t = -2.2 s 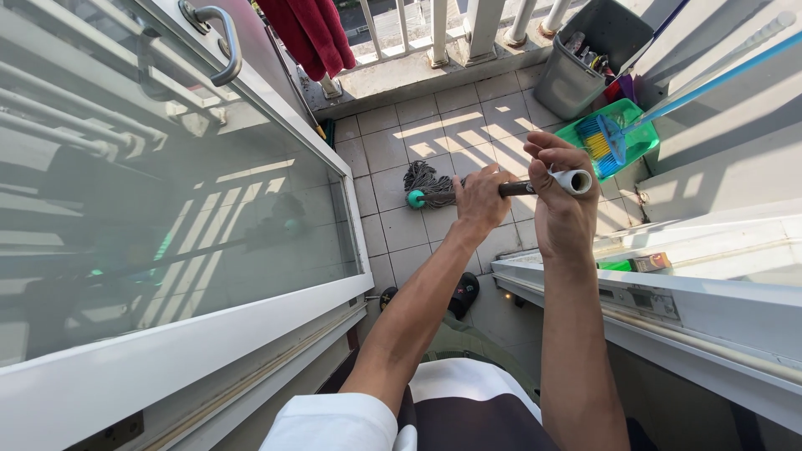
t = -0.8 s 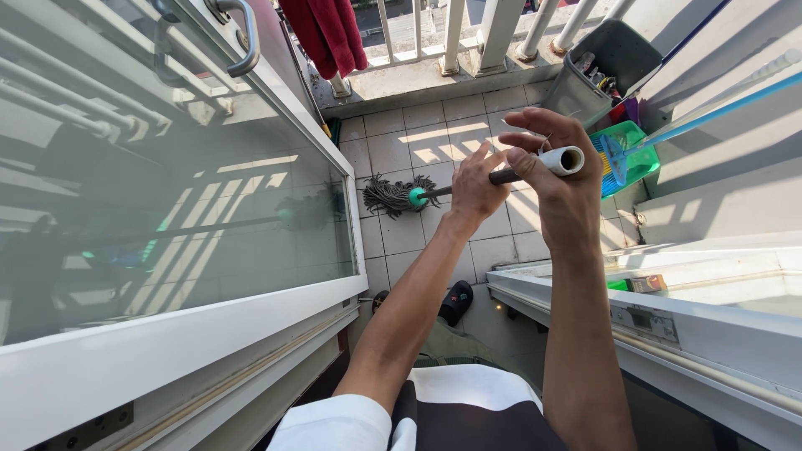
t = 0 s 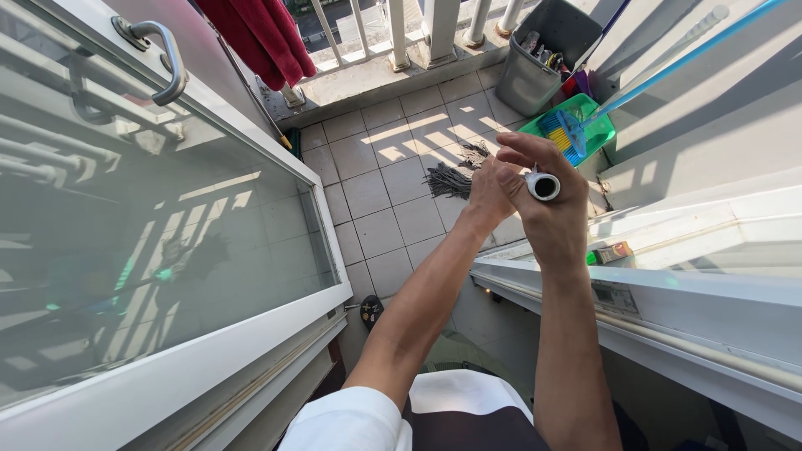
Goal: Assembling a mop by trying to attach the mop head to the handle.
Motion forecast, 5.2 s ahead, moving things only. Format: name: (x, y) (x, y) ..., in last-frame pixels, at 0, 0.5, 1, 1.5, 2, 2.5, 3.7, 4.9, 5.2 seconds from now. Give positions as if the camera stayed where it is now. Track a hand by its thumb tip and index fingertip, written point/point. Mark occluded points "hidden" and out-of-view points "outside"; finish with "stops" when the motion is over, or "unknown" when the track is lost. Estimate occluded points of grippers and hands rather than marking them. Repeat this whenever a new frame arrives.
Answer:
grey string mop with green collar and long handle: (489, 184) (461, 202) (415, 225) (361, 256) (337, 278) (330, 304) (454, 270) (456, 290) (416, 296)
left hand: (535, 182)/(525, 182) (508, 201)/(508, 176) (467, 216)/(469, 186) (427, 237)/(430, 213) (404, 256)/(404, 239) (390, 283)/(397, 275) (496, 248)/(487, 227) (502, 274)/(509, 250) (472, 282)/(475, 258)
right hand: (496, 170)/(505, 141) (480, 178)/(487, 147) (441, 207)/(445, 179) (406, 238)/(407, 209) (374, 270)/(374, 239) (356, 327)/(357, 297) (458, 278)/(465, 243) (490, 287)/(509, 261) (464, 305)/(480, 283)

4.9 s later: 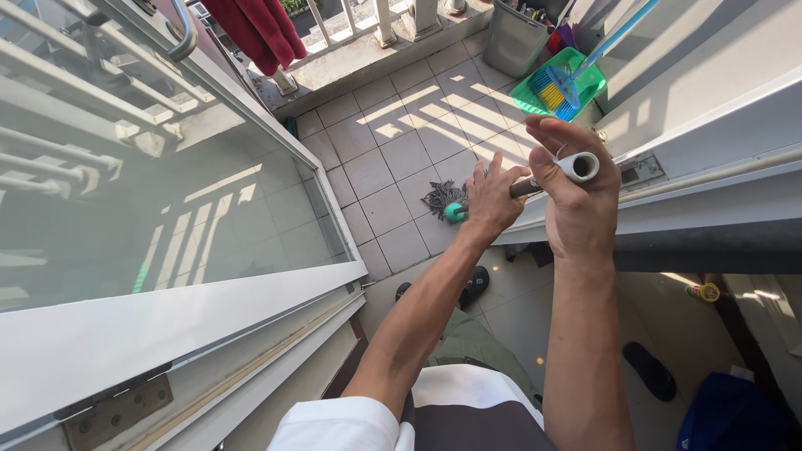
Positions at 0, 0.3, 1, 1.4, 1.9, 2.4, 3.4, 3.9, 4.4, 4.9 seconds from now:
grey string mop with green collar and long handle: (486, 200) (448, 213) (383, 258) (397, 265) (465, 252) (548, 234) (490, 273) (401, 281) (362, 264) (356, 255)
left hand: (524, 195)/(529, 171) (496, 207)/(496, 183) (433, 238)/(429, 218) (441, 243)/(439, 233) (509, 220)/(507, 207) (570, 208)/(541, 176) (525, 248)/(533, 217) (443, 258)/(452, 239) (401, 242)/(401, 230) (395, 247)/(376, 226)
right hand: (531, 154)/(547, 123) (507, 178)/(521, 150) (424, 235)/(429, 209) (436, 245)/(440, 220) (534, 218)/(550, 184) (585, 220)/(594, 194) (561, 263)/(571, 236) (460, 283)/(471, 267) (382, 313)/(382, 288) (366, 335)/(363, 302)

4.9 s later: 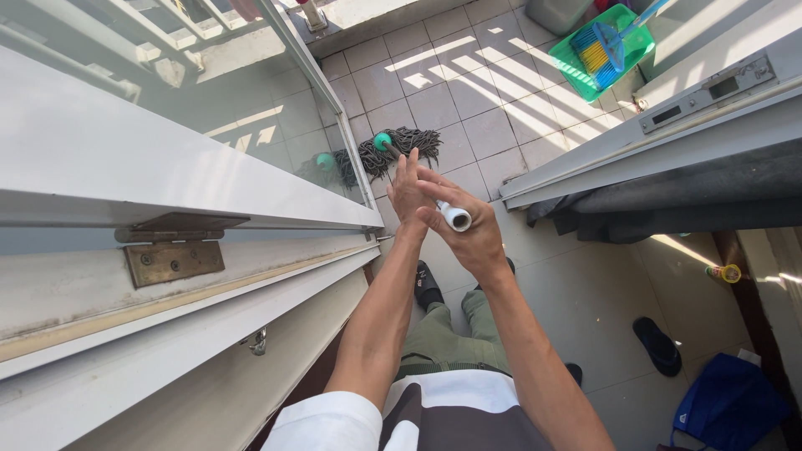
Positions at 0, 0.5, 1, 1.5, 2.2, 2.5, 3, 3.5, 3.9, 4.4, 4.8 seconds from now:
grey string mop with green collar and long handle: (401, 160) (381, 174) (382, 163) (391, 142) (380, 104) (379, 85) (374, 55) (360, 21) outside (354, 1) (359, 25)
left hand: (431, 172)/(414, 149) (428, 182)/(407, 153) (444, 181)/(431, 150) (439, 174)/(437, 159) (425, 138)/(421, 120) (427, 122)/(424, 102) (418, 102)/(418, 89) (401, 68)/(396, 60) (392, 36)/(387, 28) (397, 47)/(391, 35) (404, 71)/(402, 61)
right hand: (419, 217)/(418, 186) (397, 246)/(389, 212) (399, 207)/(392, 180) (416, 194)/(412, 170) (402, 147)/(396, 126) (406, 118)/(403, 99) (394, 103)/(396, 88) (381, 90)/(378, 75) (368, 40)/(367, 26) (370, 53)/(372, 39) (382, 63)/(383, 54)

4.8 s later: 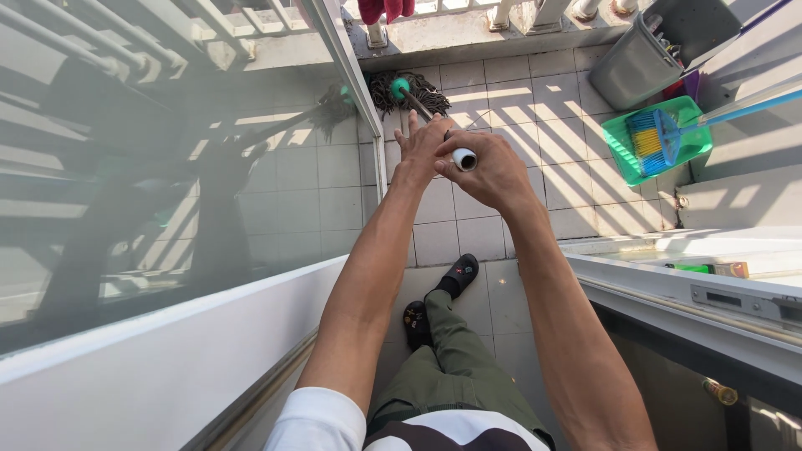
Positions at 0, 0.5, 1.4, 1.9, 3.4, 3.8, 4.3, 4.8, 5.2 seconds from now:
grey string mop with green collar and long handle: (422, 110) (420, 181) (422, 202) (425, 163) (439, 80) (434, 103) (426, 146) (416, 197) (423, 245)
left hand: (455, 156)/(455, 144) (457, 206)/(454, 189) (457, 208)/(451, 180) (452, 187)/(454, 161) (473, 121)/(462, 113) (472, 144)/(460, 129) (470, 183)/(458, 162) (468, 213)/(457, 190) (483, 233)/(478, 232)
right hand: (435, 169)/(439, 156) (433, 233)/(443, 220) (426, 243)/(424, 204) (424, 207)/(422, 173) (440, 143)/(445, 124) (436, 164)/(441, 139) (427, 209)/(429, 177) (421, 254)/(421, 221) (451, 267)/(455, 224)

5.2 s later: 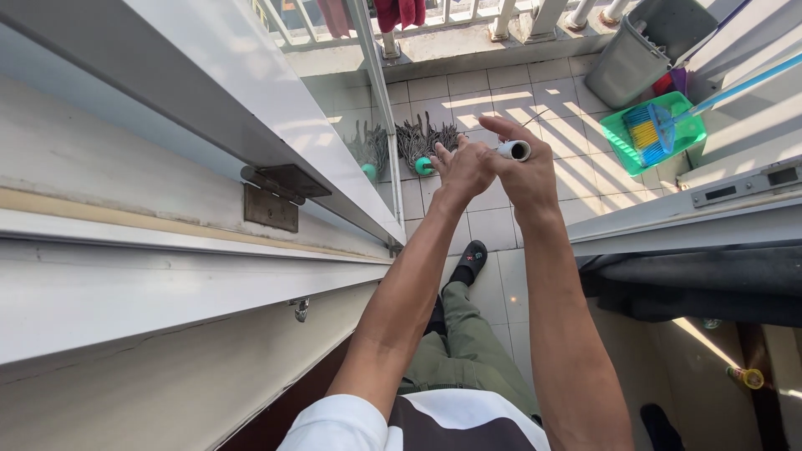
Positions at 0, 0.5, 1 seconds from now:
grey string mop with green collar and long handle: (451, 162) (459, 182) (471, 172)
left hand: (502, 157)/(496, 162) (509, 172)/(497, 166) (521, 173)/(512, 165)
right hand: (481, 156)/(483, 120) (499, 158)/(506, 123) (512, 134)/(534, 109)

